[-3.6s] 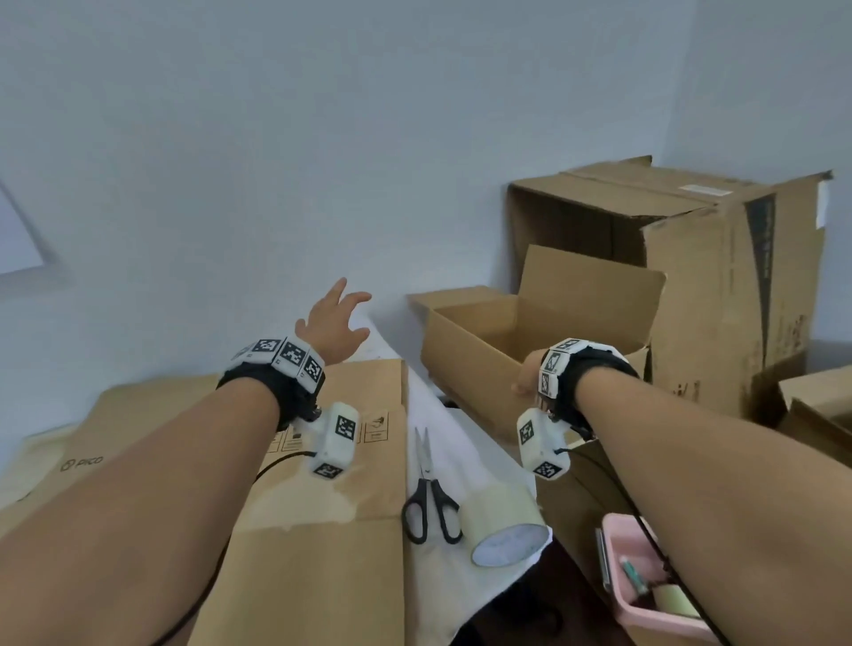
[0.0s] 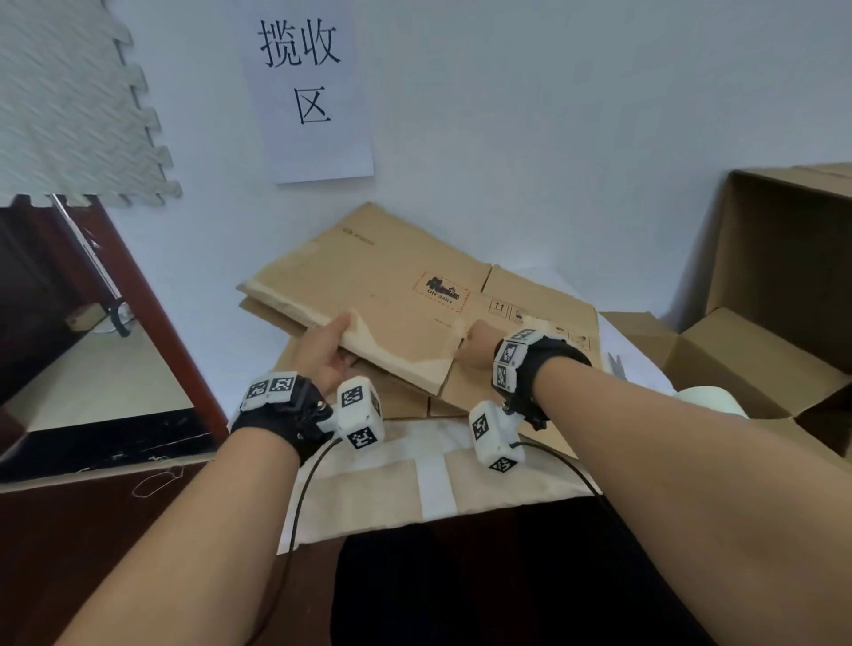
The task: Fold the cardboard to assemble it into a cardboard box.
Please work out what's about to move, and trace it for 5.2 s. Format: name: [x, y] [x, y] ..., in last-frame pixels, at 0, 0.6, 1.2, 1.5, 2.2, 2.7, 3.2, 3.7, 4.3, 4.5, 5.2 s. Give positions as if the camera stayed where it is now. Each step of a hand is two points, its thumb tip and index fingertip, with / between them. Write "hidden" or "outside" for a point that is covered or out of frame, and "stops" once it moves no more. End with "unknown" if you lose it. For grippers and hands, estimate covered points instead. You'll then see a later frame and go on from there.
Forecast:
foldable PICO cardboard box: [413, 313] [344, 222] [397, 230] [415, 233] [375, 275] [315, 226] [376, 157] [438, 130] [461, 209] [461, 218] [423, 279]
left hand: [355, 318]/[357, 325] [359, 139]/[353, 143] [447, 118]/[453, 115] [411, 54]/[421, 3] [269, 236]/[266, 264] [247, 142]/[283, 190] [299, 66]/[315, 104] [338, 69]/[347, 84] [347, 139]/[345, 157] [315, 129]/[335, 161] [384, 197]/[399, 205]
right hand: [458, 354]/[469, 345] [454, 204]/[489, 188] [490, 221]/[494, 245] [506, 221]/[506, 246] [509, 252]/[509, 258] [442, 220]/[466, 207] [509, 171]/[511, 124] [580, 97]/outside [523, 121]/[557, 88] [515, 95]/[519, 88] [462, 154]/[443, 160]

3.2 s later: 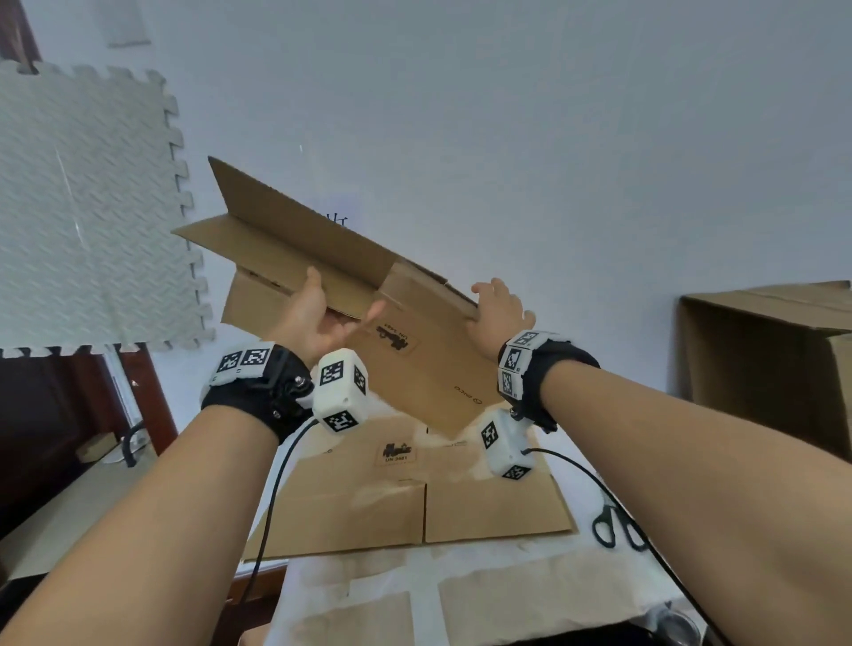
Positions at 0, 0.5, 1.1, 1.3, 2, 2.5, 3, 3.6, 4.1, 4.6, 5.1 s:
foldable PICO cardboard box: [373, 313] [420, 292] [443, 345] [443, 352] [414, 404] [420, 436] [430, 440] [428, 436] [420, 440] [427, 414] [431, 369]
left hand: [317, 265]/[327, 283] [344, 265]/[350, 273] [349, 305]/[348, 316] [327, 299]/[341, 319] [378, 344]/[390, 350] [419, 373]/[414, 385] [443, 421]/[420, 397] [442, 433]/[424, 406] [443, 445]/[448, 416] [413, 422]/[427, 398] [393, 378]/[404, 366]
right hand: [474, 321]/[473, 287] [518, 272]/[489, 207] [481, 287]/[504, 263] [471, 273]/[474, 266] [437, 310]/[424, 314] [503, 367]/[472, 369] [515, 416]/[482, 407] [525, 391]/[520, 373] [511, 370]/[523, 360] [515, 349]/[538, 369] [550, 304]/[547, 336]

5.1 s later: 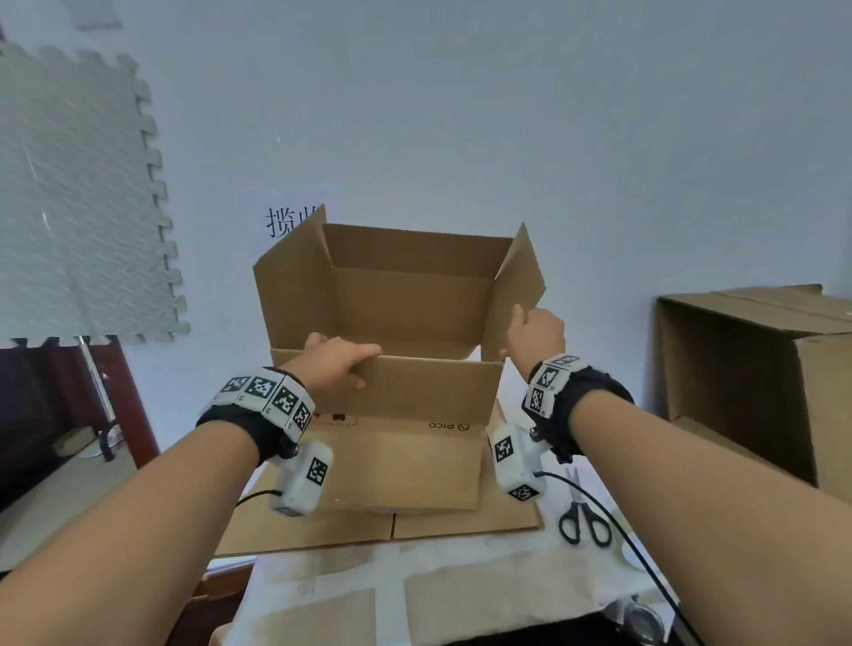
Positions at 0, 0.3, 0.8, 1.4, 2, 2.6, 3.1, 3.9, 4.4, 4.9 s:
foldable PICO cardboard box: [399, 366] [397, 372] [396, 432] [397, 432] [395, 432] [400, 432] [394, 430] [390, 431] stops
left hand: [361, 375]/[373, 363] [362, 381]/[375, 364] [368, 452]/[375, 440] [380, 450]/[387, 432] [392, 457]/[390, 433] [398, 459]/[401, 441] [400, 456]/[400, 444] [434, 399]/[426, 418] [402, 351]/[407, 333] [392, 338]/[394, 320]
right hand: [519, 303]/[516, 334] [519, 289]/[514, 317] [492, 353]/[492, 378] [477, 387]/[488, 406] [478, 392]/[486, 406] [477, 391]/[489, 413] [476, 403]/[490, 403] [458, 426]/[470, 428] [462, 427]/[480, 432] [458, 426]/[472, 434]

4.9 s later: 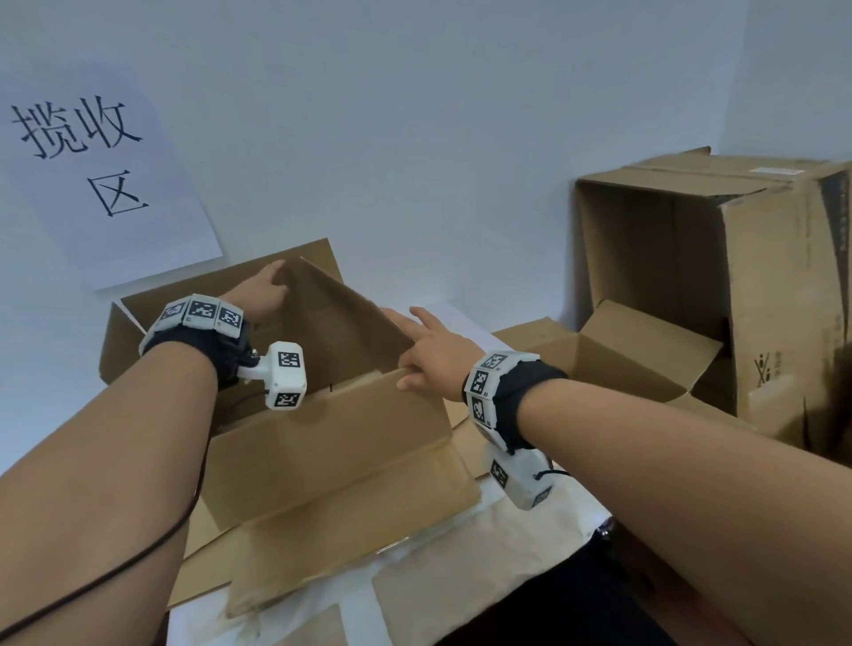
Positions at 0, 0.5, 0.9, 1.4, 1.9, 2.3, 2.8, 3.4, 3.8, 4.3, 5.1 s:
foldable PICO cardboard box: [306, 406] [310, 409] [319, 408] [315, 416] [311, 414] [314, 414] [343, 393] [342, 397] [341, 399] [307, 414] [309, 420]
left hand: [284, 285]/[281, 259] [359, 257]/[345, 287] [335, 358]/[342, 350] [334, 364]/[325, 355] [336, 410]/[335, 383] [330, 420]/[325, 402] [362, 388]/[365, 380] [177, 334]/[167, 312] [195, 366]/[193, 333] [189, 429]/[188, 402] [189, 433]/[182, 405]
right hand: [399, 384]/[418, 390] [398, 382]/[407, 384] [399, 382]/[393, 378] [394, 382]/[390, 371] [380, 401]/[389, 360] [402, 411]/[382, 367] [386, 400]/[385, 370] [382, 405]/[380, 369] [382, 405]/[379, 368] [340, 424]/[338, 391] [297, 305]/[309, 298]

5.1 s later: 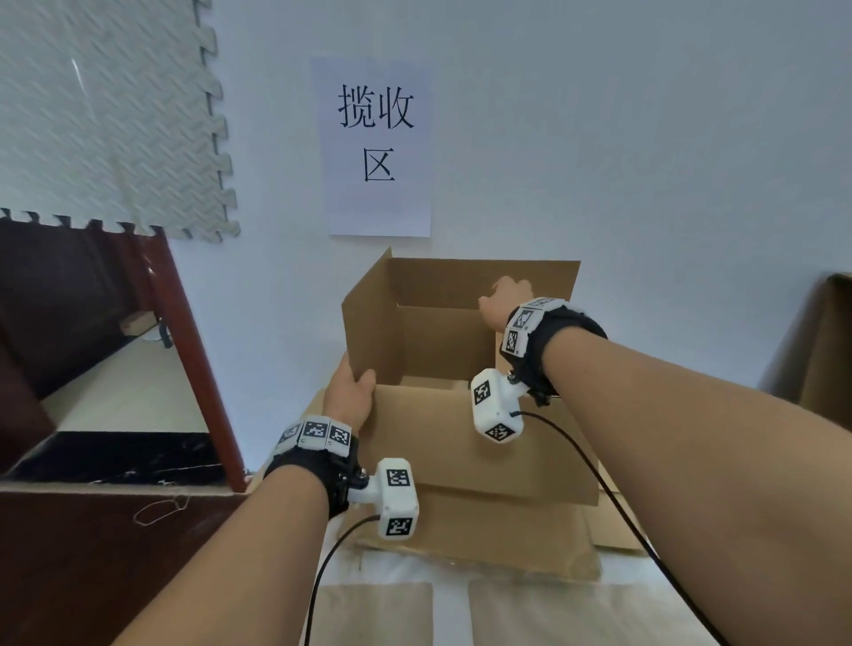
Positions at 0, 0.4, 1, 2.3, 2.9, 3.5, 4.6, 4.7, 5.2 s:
foldable PICO cardboard box: [459, 406] [465, 408] [477, 409] [478, 409] [475, 409] [472, 411] [476, 412] stops
left hand: [368, 372]/[368, 348] [368, 372]/[369, 347] [387, 363]/[382, 342] [377, 373]/[387, 372] [334, 432]/[383, 385] [325, 399]/[330, 399] [391, 370]/[388, 373] [390, 374]/[385, 382] [414, 354]/[408, 308]
right hand: [490, 301]/[499, 298] [485, 285]/[493, 279] [473, 257]/[494, 256] [601, 404]/[557, 395] [614, 430]/[563, 396] [608, 430]/[568, 393] [580, 387]/[566, 376] [555, 392]/[559, 379] [530, 408]/[556, 400]

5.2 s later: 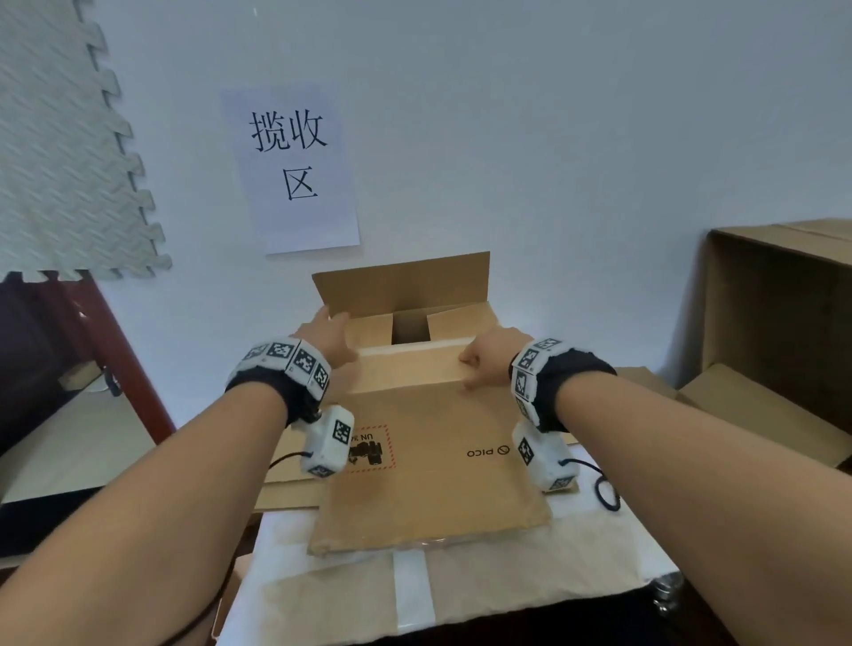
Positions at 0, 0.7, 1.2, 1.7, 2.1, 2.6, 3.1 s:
foldable PICO cardboard box: [417, 400] [426, 407] [423, 405] [422, 404] [424, 413] [426, 436] [429, 439]
left hand: [353, 352]/[343, 312] [366, 343]/[368, 326] [361, 351]/[354, 339] [360, 350]/[354, 341] [360, 358]/[354, 349] [352, 378]/[351, 364] [352, 378]/[354, 366]
right hand: [458, 381]/[481, 372] [469, 349]/[488, 373] [491, 339]/[492, 326] [487, 335]/[496, 320] [498, 342]/[504, 326] [508, 357]/[513, 340] [513, 359]/[513, 350]

